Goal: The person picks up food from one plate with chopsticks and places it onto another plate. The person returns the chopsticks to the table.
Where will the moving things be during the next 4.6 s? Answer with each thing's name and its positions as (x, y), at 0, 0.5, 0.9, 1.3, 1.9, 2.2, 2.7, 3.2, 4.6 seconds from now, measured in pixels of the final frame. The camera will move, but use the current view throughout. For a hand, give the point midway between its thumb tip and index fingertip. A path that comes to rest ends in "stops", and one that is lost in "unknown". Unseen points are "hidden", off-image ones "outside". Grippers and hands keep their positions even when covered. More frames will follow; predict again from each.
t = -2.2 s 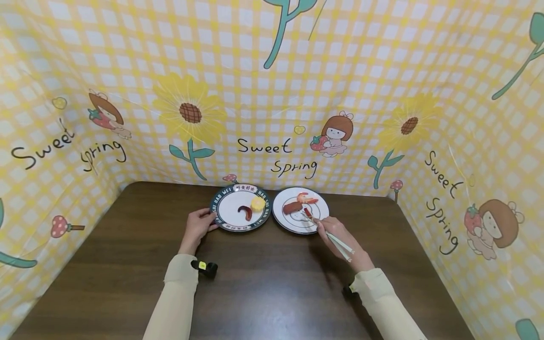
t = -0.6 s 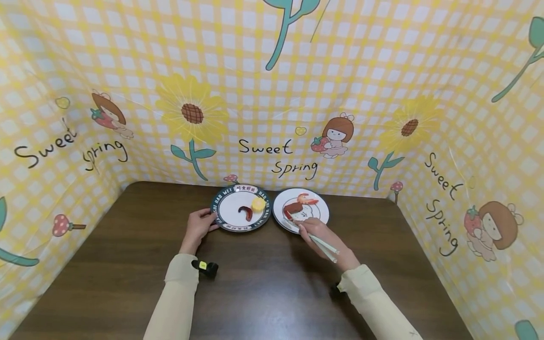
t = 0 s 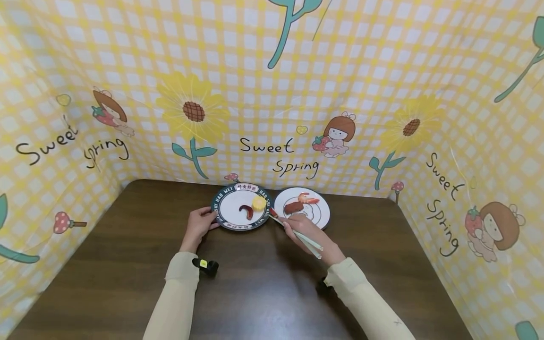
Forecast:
pale green chopsticks: (298, 234) (281, 234) (274, 236) (274, 237) (273, 236) (274, 235) (284, 234) (302, 231) hidden
small striped pork belly piece: (274, 213) (257, 214) (250, 217) stops
right hand: (273, 225) (257, 223) (252, 226) (250, 228) (250, 226) (250, 227) (259, 228) (277, 225) unknown

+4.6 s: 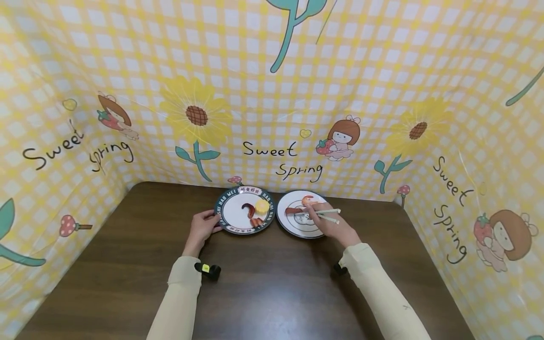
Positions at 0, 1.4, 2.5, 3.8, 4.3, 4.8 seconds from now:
pale green chopsticks: hidden (312, 221) (311, 233) (301, 236) (294, 236) (289, 236)
brown meat slab: (295, 211) (297, 212) (291, 210) (279, 212) (271, 212) (265, 213)

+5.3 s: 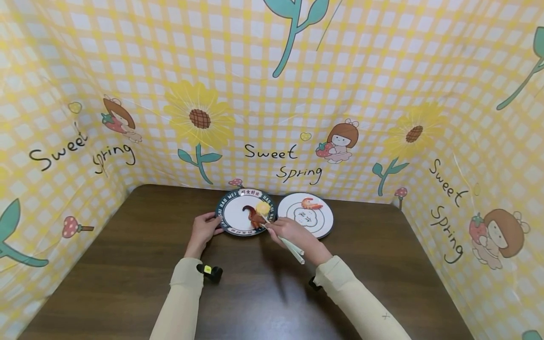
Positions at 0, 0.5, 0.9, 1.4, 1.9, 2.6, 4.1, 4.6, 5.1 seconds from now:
pale green chopsticks: (283, 240) (275, 242) (265, 242) (259, 241) (259, 239) (261, 238) (296, 232) (329, 223) (334, 210)
brown meat slab: (256, 218) (250, 223) (242, 224) stops
right hand: (258, 227) (250, 232) (242, 232) (237, 230) (238, 230) (241, 232) (273, 230) (304, 218) (311, 206)

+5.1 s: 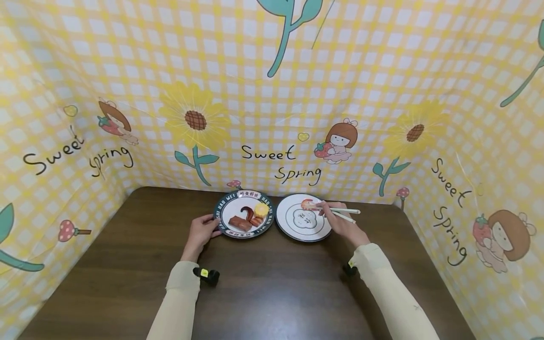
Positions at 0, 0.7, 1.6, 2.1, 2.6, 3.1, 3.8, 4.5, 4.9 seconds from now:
pale green chopsticks: (333, 212) (333, 213) (329, 215) (336, 206) (328, 209) (321, 217) (323, 212) (319, 222) (317, 225)
orange and white shrimp: (309, 205) (310, 205) (308, 203) (309, 204) (307, 203) (303, 202) (301, 202) stops
right hand: (310, 207) (309, 211) (308, 212) (312, 199) (306, 208) (303, 215) (301, 211) (298, 212) (295, 213)

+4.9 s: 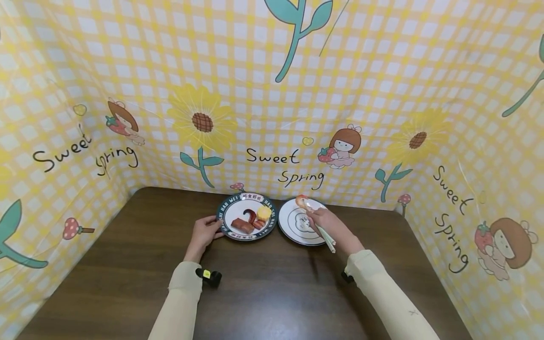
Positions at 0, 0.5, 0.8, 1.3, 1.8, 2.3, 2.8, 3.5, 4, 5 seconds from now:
pale green chopsticks: (320, 229) (316, 230) (312, 232) (306, 230) (299, 228) (291, 225) (287, 226) (278, 224) (281, 223) (285, 225)
orange and white shrimp: (301, 202) (295, 201) (289, 202) (282, 201) (277, 202) (272, 204) (267, 205) (260, 208) (264, 210) (265, 212)
right hand: (298, 216) (293, 216) (288, 217) (282, 215) (275, 215) (270, 219) (264, 218) (258, 220) (260, 220) (265, 222)

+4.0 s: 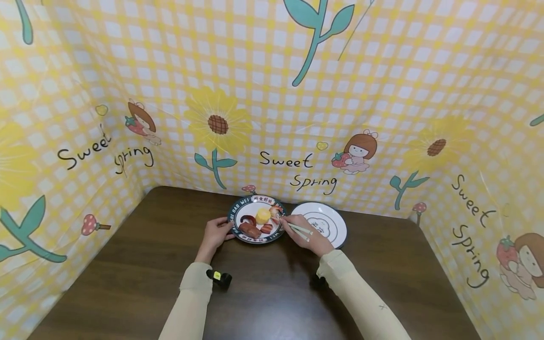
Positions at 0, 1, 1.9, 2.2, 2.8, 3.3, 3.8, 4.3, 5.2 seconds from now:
pale green chopsticks: (292, 227) (296, 229) (333, 225) (342, 227) (362, 228) (360, 236) (360, 240) (361, 245) (360, 246)
right hand: (272, 223) (276, 225) (310, 214) (327, 218) (355, 228) (356, 240) (353, 244) (350, 241) (349, 241)

